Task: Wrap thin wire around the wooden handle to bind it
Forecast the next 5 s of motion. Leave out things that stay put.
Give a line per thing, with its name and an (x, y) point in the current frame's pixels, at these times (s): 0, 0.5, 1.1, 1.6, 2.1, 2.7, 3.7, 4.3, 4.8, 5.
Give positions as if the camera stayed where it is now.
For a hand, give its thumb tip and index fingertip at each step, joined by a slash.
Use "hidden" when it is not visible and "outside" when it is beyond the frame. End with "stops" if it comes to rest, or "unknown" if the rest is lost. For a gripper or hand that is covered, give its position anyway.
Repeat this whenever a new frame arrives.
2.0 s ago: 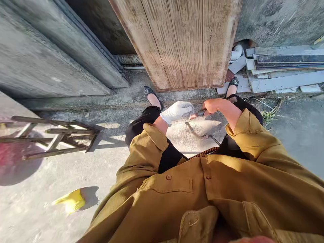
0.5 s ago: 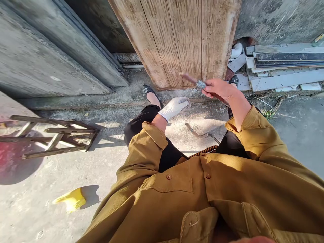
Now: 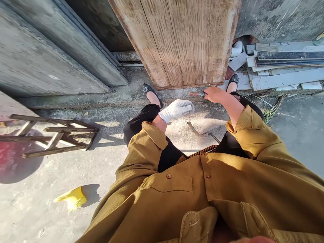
wooden stick with coil of thin wire: (201, 94) (199, 91) (204, 100) (199, 101) (199, 86) (200, 107) (200, 111) (202, 95) (200, 111) (205, 80)
curved wooden handle piece: (192, 128) (192, 127) (194, 128) (194, 127) (197, 119) (191, 125) (192, 121) (190, 118) (192, 120) (187, 112)
left hand: (195, 107)/(192, 112) (187, 100)/(188, 104) (197, 111)/(195, 115) (189, 100)/(190, 105) (197, 108)/(197, 113) (197, 105)/(194, 108) (194, 106)/(193, 110) (198, 111)/(196, 115) (195, 107)/(194, 110) (196, 105)/(194, 109)
right hand: (206, 98)/(206, 99) (202, 98)/(203, 99) (207, 104)/(207, 103) (203, 107)/(204, 105) (199, 91)/(201, 92) (204, 114)/(207, 112) (206, 114)/(208, 113) (206, 101)/(208, 100) (207, 114)/(210, 113) (204, 87)/(210, 90)

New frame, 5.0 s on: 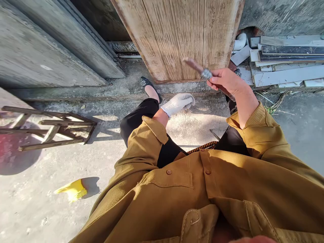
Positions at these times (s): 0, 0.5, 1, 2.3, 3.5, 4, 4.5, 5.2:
wooden stick with coil of thin wire: (207, 74) (207, 98) (200, 83) (206, 97) (202, 96) (206, 74) (201, 116) (205, 94)
curved wooden handle piece: (187, 108) (187, 120) (186, 120) (185, 120) (184, 113) (183, 115) stops
left hand: (195, 100)/(194, 105) (190, 95)/(189, 102) (192, 100)/(192, 104) (196, 104)/(194, 108) (192, 96)/(189, 102) (194, 101)/(193, 105) (190, 100)/(190, 104) (192, 103)/(193, 107)
right hand: (205, 81)/(211, 85) (211, 102)/(213, 101) (201, 91)/(204, 93) (209, 100)/(212, 100) (207, 101)/(209, 100) (201, 81)/(208, 85) (208, 117)/(209, 116) (209, 98)/(210, 100)

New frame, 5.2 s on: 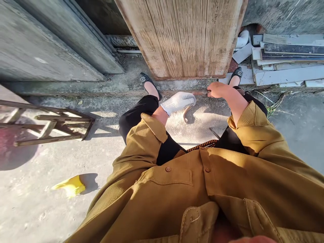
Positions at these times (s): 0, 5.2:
wooden stick with coil of thin wire: (206, 92) (204, 99)
right hand: (209, 96)/(210, 98) (203, 106)/(209, 105)

